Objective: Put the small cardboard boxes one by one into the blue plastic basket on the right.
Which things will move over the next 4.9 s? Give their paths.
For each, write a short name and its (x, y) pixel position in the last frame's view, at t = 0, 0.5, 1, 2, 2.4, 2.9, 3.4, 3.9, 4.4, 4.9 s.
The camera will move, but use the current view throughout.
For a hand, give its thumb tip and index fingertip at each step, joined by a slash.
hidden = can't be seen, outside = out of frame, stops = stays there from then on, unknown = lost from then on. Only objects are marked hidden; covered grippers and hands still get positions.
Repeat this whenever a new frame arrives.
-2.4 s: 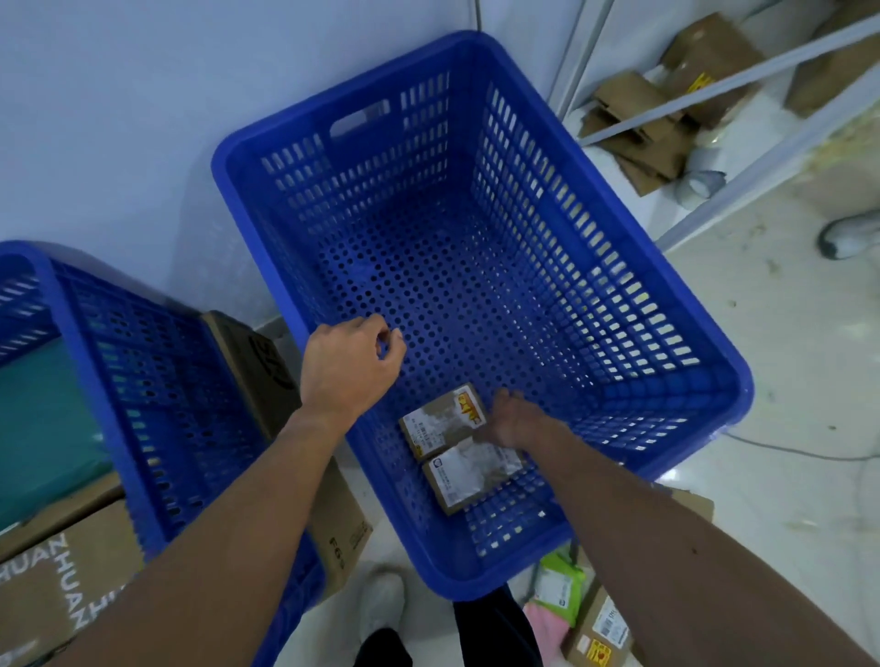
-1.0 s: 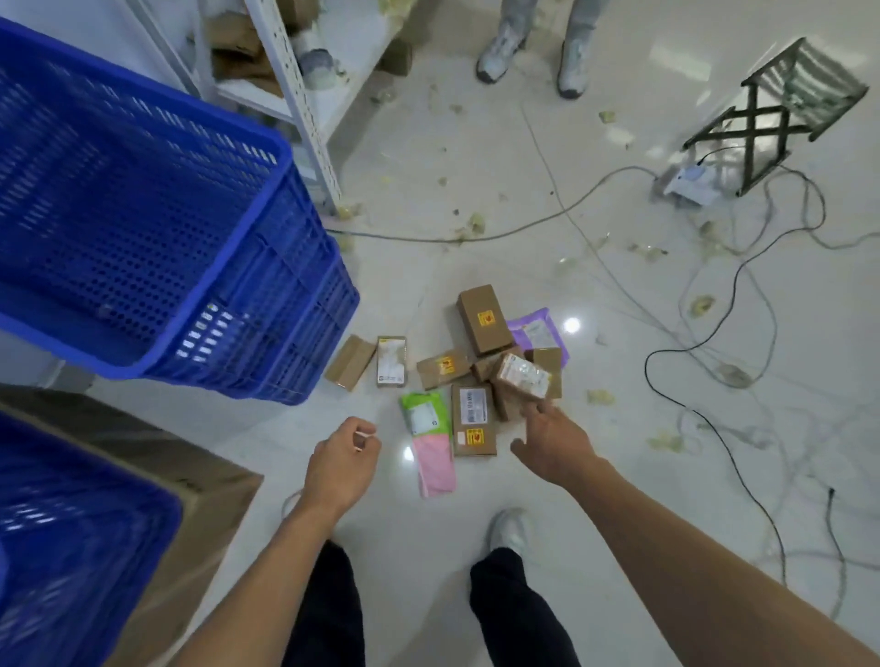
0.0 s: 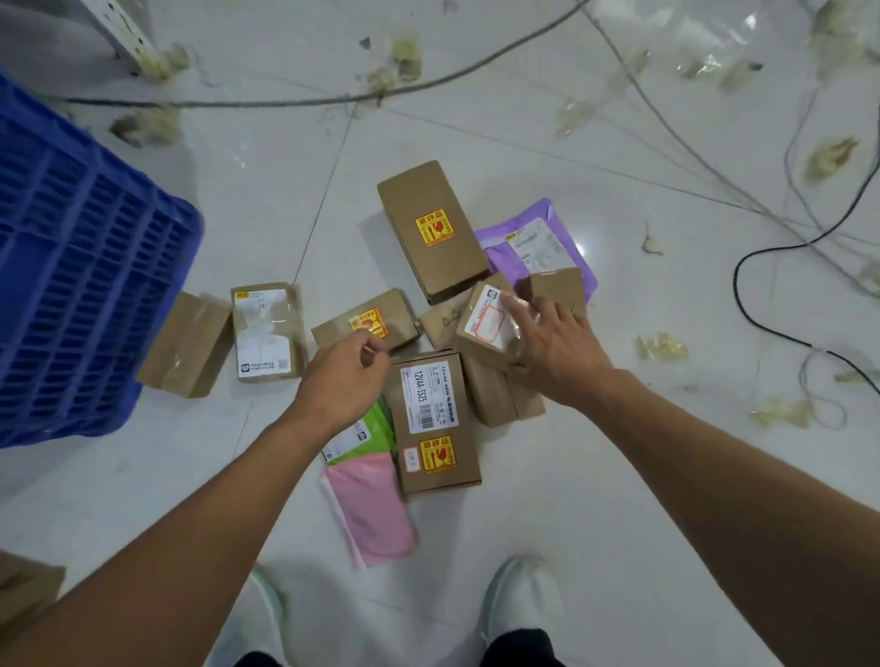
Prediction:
small cardboard box with red-stamped white label: (492, 325) (512, 324) hidden hidden hidden hidden outside outside outside outside
left hand: (381, 351)/(389, 352) (314, 337)/(331, 342) unknown
right hand: (506, 365)/(507, 291) (528, 390)/(542, 272) unknown

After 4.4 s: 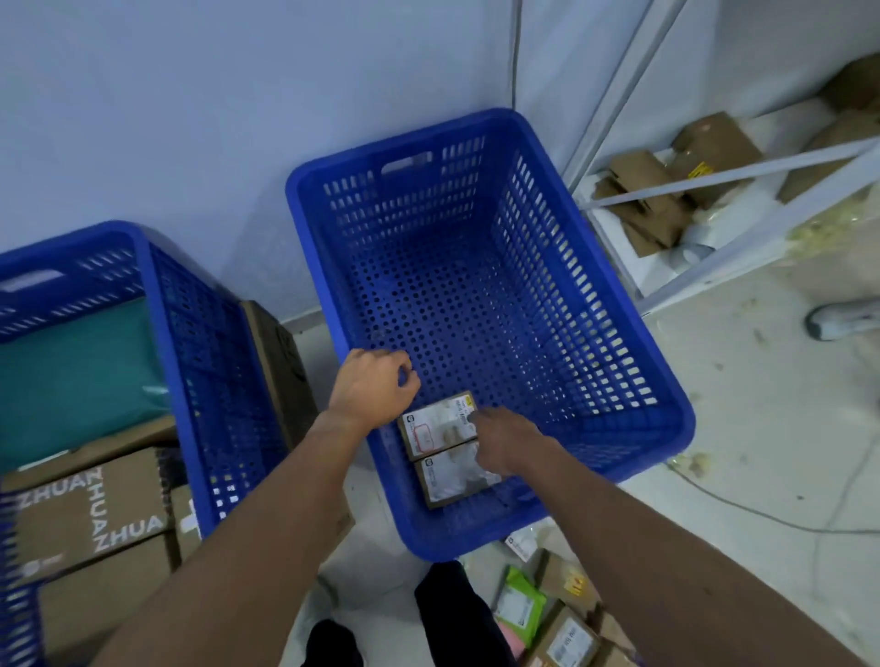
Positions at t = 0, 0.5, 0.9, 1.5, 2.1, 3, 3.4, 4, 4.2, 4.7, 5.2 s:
pink plastic mailer bag: (512, 641) (512, 641) (512, 641) (512, 641) (512, 641) (496, 647) outside outside outside outside (490, 518)
left hand: (413, 367)/(405, 375) (411, 473)/(407, 454) outside/(435, 661) outside outside (458, 633)/(455, 621) (474, 656)/(473, 642) outside outside outside (380, 572)/(388, 544)
right hand: (480, 447)/(476, 412) (553, 547)/(560, 507) outside outside outside outside/(521, 656) outside outside outside outside (525, 566)/(530, 455)

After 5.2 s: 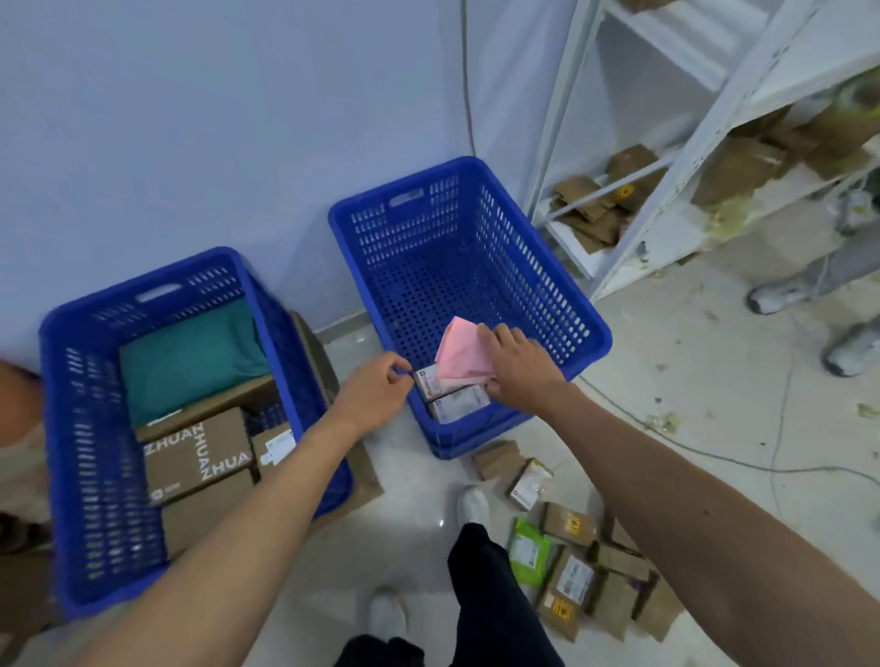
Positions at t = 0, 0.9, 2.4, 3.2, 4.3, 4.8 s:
pink plastic mailer bag: (463, 352) (445, 403) (468, 393) stops
small brown box with clear tape seam: (613, 602) (613, 602) (613, 602) (613, 602) (620, 598) (680, 636)
left hand: (409, 373)/(412, 369) (426, 352)/(427, 348) (478, 411)/(483, 409) (601, 591)/(606, 588) (580, 563)/(583, 565) (618, 570)/(619, 572)
right hand: (488, 387)/(485, 328) (460, 407)/(447, 381) (588, 500)/(612, 484) outside (601, 601)/(645, 603) (664, 641)/(711, 632)

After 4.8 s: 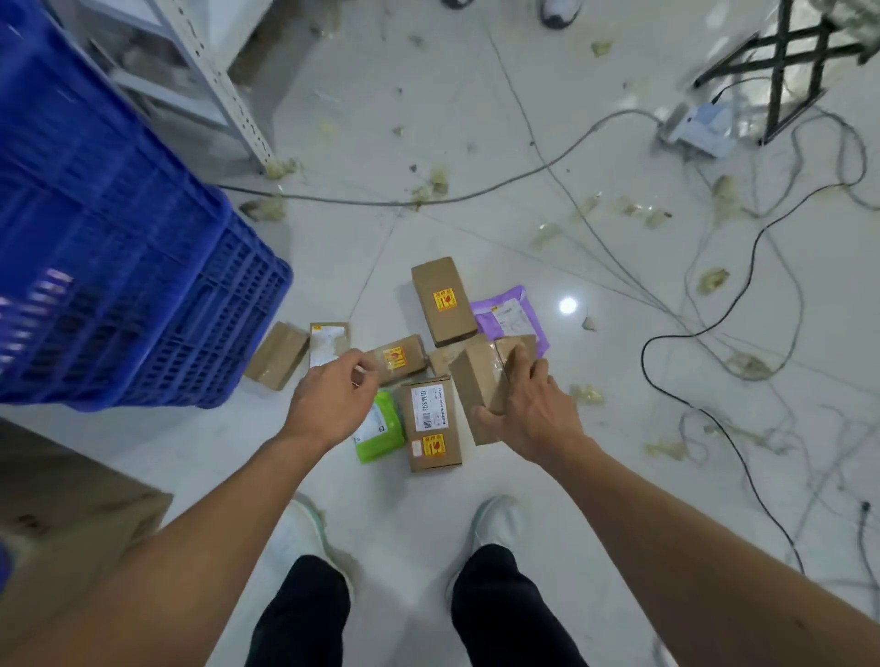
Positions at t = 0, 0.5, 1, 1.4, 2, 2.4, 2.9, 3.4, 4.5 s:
small brown box with clear tape seam: (490, 384) (224, 324) hidden hidden outside (81, 227) (106, 229) (84, 207) (84, 207)
left hand: (370, 370)/(376, 371) outside unknown
right hand: (472, 404)/(518, 350) (166, 411)/(295, 190) unknown

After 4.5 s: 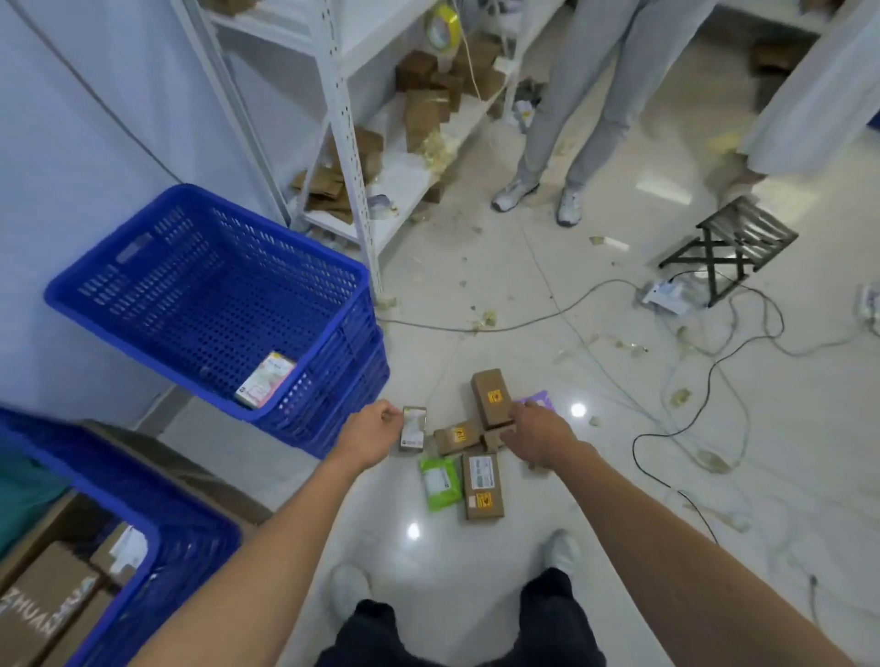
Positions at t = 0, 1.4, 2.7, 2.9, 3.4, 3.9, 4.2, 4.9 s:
small plain brown cardboard box: hidden (545, 445) (539, 389) (504, 374) (352, 362) (263, 325) (246, 293) (286, 315)
left hand: (399, 415)/(403, 419) (474, 441)/(479, 440) (476, 442)/(472, 442) (442, 436)/(435, 433) (250, 448)/(258, 442) (138, 399)/(149, 394) (159, 345)/(170, 343) (234, 335)/(240, 338)
right hand: (504, 430)/(513, 412) (529, 449)/(554, 434) (564, 416)/(546, 365) (539, 404)/(507, 350) (383, 392)/(343, 333) (288, 357)/(256, 296) (268, 316)/(239, 269) (308, 321)/(278, 295)

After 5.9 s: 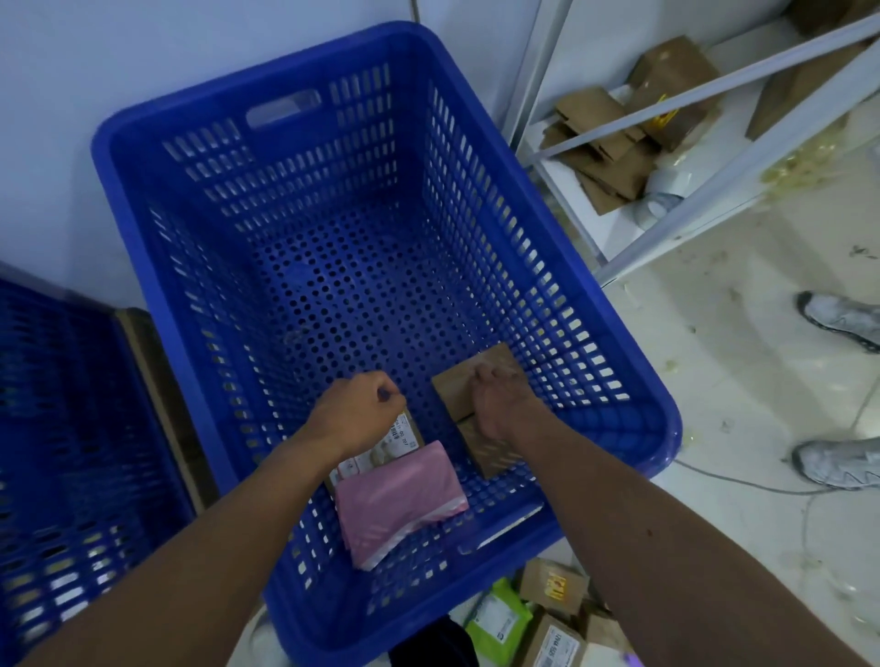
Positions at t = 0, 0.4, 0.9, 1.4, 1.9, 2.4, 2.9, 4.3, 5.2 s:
narrow cardboard box with handwriting: (606, 633) (606, 633) (606, 633) (606, 633) (606, 633) (606, 633) (606, 633) (605, 628) outside
left hand: (401, 391)/(400, 399) (369, 443)/(371, 450) outside unknown
right hand: (483, 408)/(477, 376) (516, 451)/(522, 417) outside outside outside outside outside (622, 646)/(617, 627) outside

